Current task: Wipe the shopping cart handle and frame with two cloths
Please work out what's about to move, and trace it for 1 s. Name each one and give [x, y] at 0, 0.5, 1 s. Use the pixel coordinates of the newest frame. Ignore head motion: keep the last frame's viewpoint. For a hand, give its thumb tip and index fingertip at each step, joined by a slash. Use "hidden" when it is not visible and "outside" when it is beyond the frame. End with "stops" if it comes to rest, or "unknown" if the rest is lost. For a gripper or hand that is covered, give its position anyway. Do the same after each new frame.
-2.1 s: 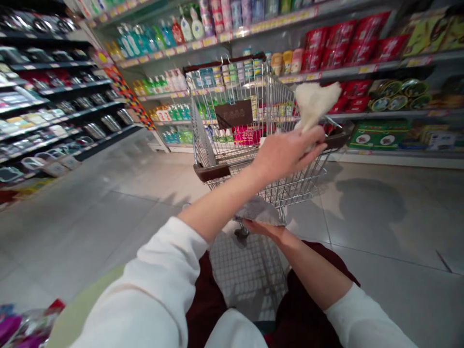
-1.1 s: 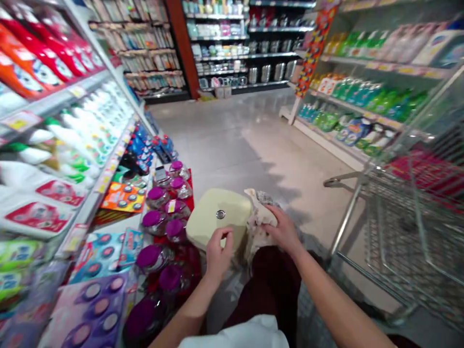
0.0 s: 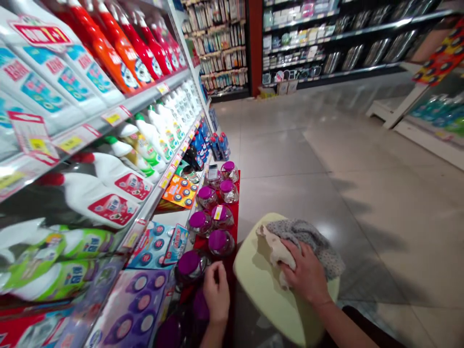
cream spotted cloth: [278, 251] [302, 244] hidden
gray cloth: [310, 241] outside hidden
pale green plastic stool: [281, 282] [277, 261] [281, 263]
left hand: [221, 267]/[223, 265] [272, 261]/[269, 250] [308, 282]/[300, 259]
right hand: [285, 259]/[282, 242] [307, 250]/[305, 237] unknown

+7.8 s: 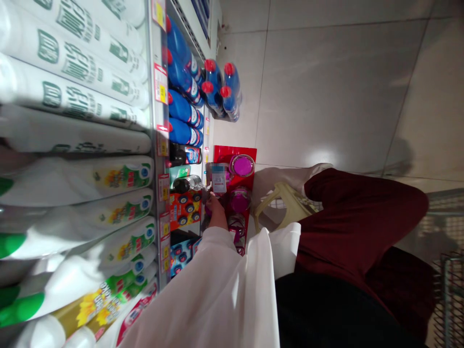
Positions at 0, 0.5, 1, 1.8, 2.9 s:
metal shopping cart: [451, 302] outside hidden hidden hidden

